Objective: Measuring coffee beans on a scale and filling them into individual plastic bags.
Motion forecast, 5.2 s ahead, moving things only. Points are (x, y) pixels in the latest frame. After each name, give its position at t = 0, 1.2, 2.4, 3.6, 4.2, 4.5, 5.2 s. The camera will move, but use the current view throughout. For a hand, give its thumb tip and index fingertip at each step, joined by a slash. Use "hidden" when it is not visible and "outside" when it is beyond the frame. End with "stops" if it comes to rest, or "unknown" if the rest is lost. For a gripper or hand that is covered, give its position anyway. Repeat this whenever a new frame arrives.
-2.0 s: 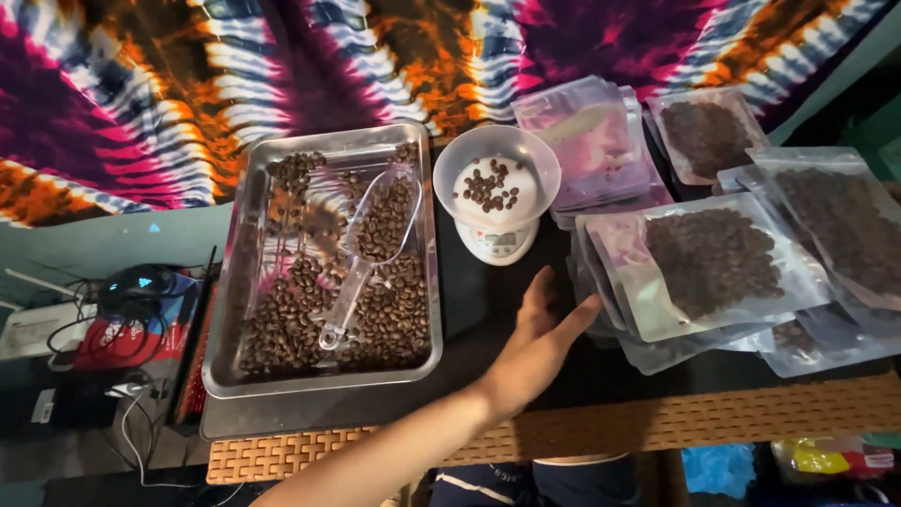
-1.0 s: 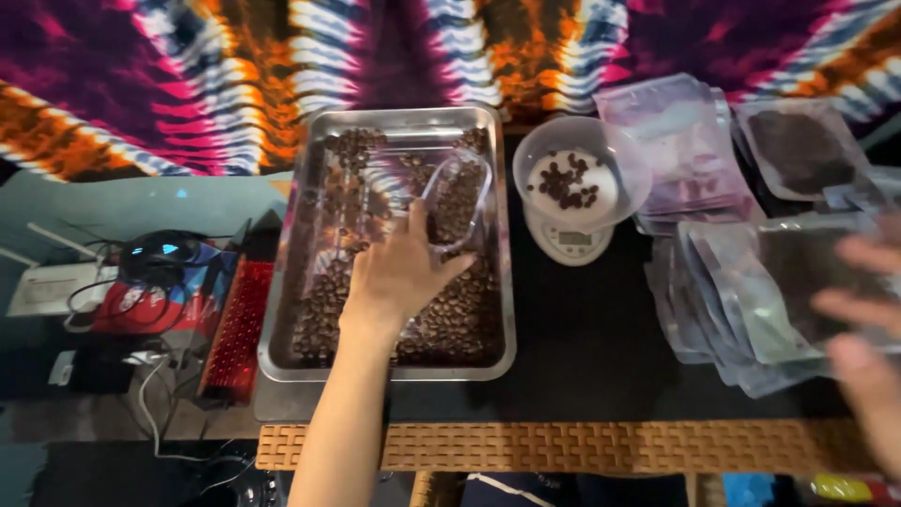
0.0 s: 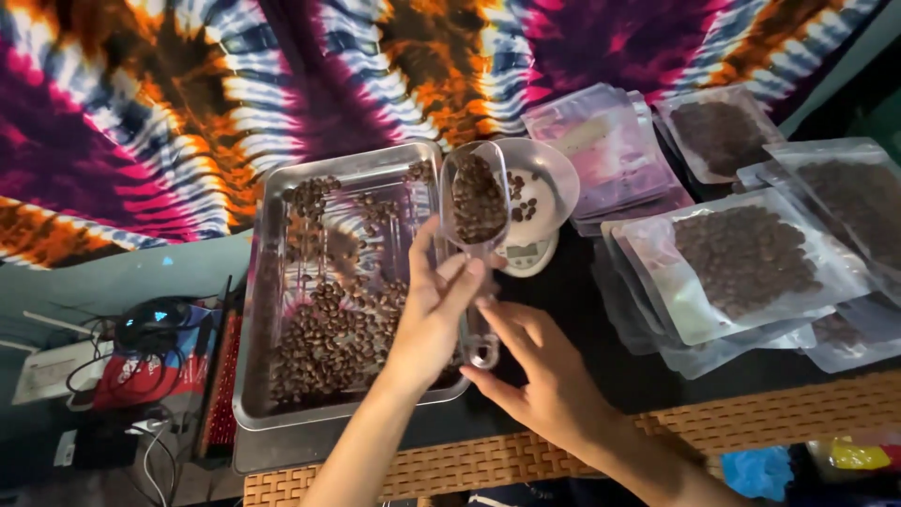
clear plastic scoop: (476, 225) (634, 171) (619, 171) (637, 174) stops
left hand: (479, 266)/(448, 219) (478, 270)/(475, 220) (480, 275)/(474, 223) (476, 263)/(464, 208) stops
right hand: (467, 370)/(482, 304) (750, 168)/(719, 146) (736, 165)/(702, 140) (776, 164)/(738, 137) (780, 164)/(741, 139) (770, 155)/(738, 130) (771, 155)/(738, 131)

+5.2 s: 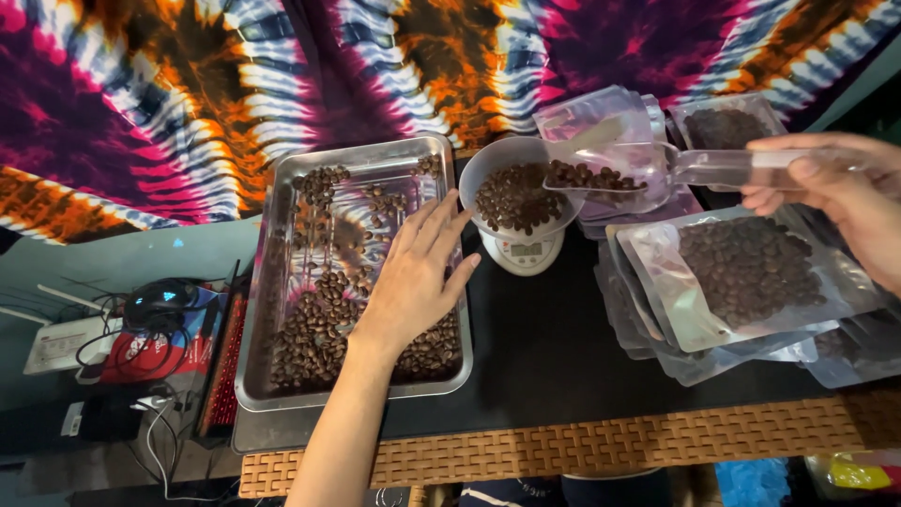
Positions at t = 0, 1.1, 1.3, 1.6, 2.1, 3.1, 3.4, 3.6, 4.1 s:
clear plastic scoop: (652, 172) (655, 160) (656, 169) (657, 170) (585, 191) (623, 190) (623, 189) (627, 188) (629, 197)
left hand: (478, 259)/(472, 208) (478, 257)/(470, 202) (478, 257)/(470, 201) (478, 256)/(471, 203) (463, 238)/(471, 205) (427, 223)/(437, 204) (430, 224)/(439, 205) (432, 223)/(440, 204) (438, 226)/(446, 207)
right hand: (786, 165)/(754, 138) (799, 159)/(765, 134) (795, 160)/(764, 134) (801, 163)/(766, 137) (717, 260)/(702, 218) (705, 198)/(692, 170) (714, 193)/(697, 169) (724, 190)/(708, 165) (731, 211)/(720, 184)

